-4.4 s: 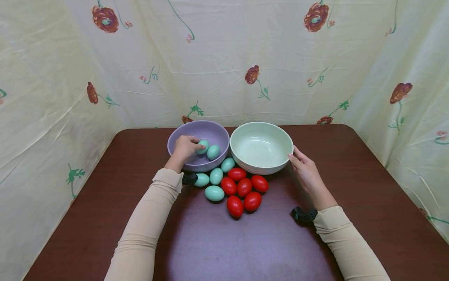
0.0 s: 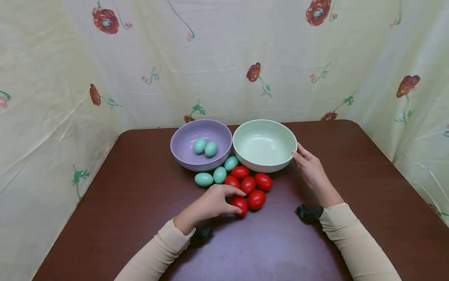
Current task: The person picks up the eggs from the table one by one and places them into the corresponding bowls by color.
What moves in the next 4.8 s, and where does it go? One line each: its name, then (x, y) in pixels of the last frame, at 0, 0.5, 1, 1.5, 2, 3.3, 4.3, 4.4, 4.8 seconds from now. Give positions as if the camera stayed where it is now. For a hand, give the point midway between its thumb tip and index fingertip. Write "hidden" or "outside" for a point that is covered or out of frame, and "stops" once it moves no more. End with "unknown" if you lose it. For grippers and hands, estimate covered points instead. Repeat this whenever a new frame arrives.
red egg: (239, 206) (238, 209) (238, 208) (239, 208) (243, 196) (257, 150) (263, 145) (264, 146) (264, 149)
left hand: (243, 205) (243, 210) (243, 211) (243, 210) (246, 196) (260, 148) (266, 143) (267, 144) (267, 148)

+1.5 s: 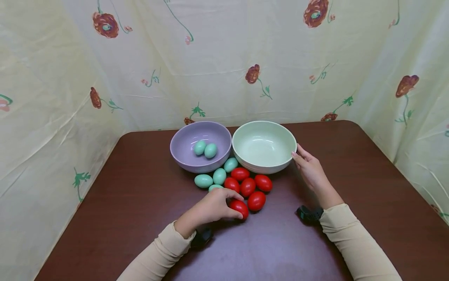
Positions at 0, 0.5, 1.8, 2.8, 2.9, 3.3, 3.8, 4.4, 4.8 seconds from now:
red egg: (239, 209) (242, 197) (256, 152) (262, 146) (263, 147) (263, 150) (263, 154) (262, 157) (261, 157)
left hand: (242, 211) (245, 197) (259, 150) (265, 144) (267, 145) (266, 149) (266, 153) (265, 156) (264, 157)

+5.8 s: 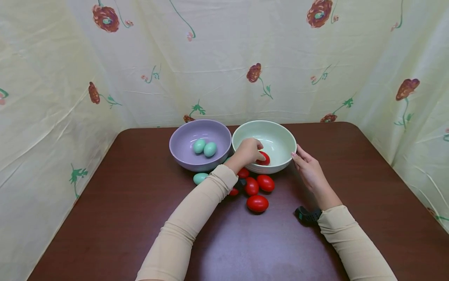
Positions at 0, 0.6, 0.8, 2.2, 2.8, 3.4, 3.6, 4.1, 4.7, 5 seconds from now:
left hand: (263, 154) (262, 144) (258, 146) (221, 173) (218, 182) (218, 185) (218, 186) (218, 188) (218, 192) (218, 194)

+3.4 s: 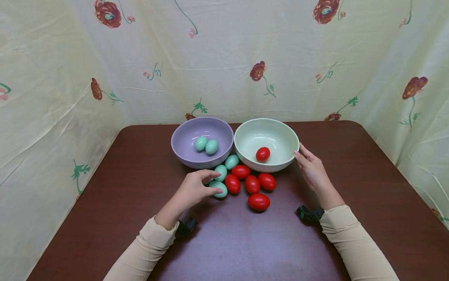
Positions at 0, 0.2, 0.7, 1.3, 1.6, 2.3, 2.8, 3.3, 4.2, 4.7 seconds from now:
mint green egg: (218, 190) (218, 190) (218, 189) (219, 191) (218, 193) (219, 194) (218, 190) (218, 187) (211, 178) (207, 169)
left hand: (221, 184) (220, 185) (220, 187) (220, 190) (220, 193) (221, 195) (220, 190) (219, 187) (212, 176) (208, 168)

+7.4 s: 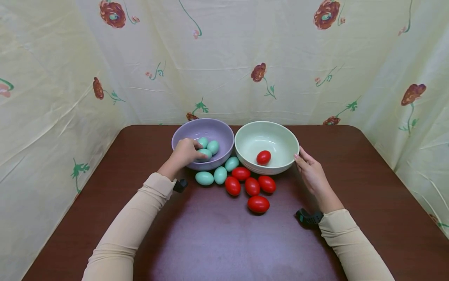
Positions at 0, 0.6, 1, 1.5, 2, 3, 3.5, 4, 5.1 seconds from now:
left hand: (203, 154) (203, 155) (203, 154) (208, 151) (235, 168) (265, 201) (266, 203) (266, 205) (263, 209)

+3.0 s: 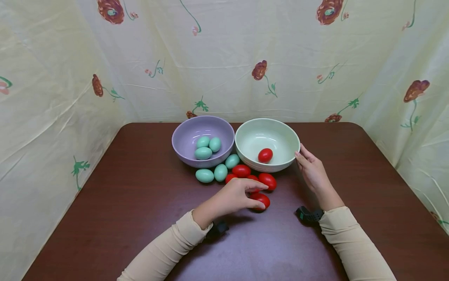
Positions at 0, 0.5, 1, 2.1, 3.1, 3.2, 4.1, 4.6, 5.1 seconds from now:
red egg: (260, 201) (260, 201) (260, 201) (261, 205) (261, 204) (261, 204) (259, 186) (256, 164) (256, 147)
left hand: (266, 199) (267, 202) (266, 203) (264, 208) (264, 206) (264, 206) (260, 187) (258, 163) (257, 147)

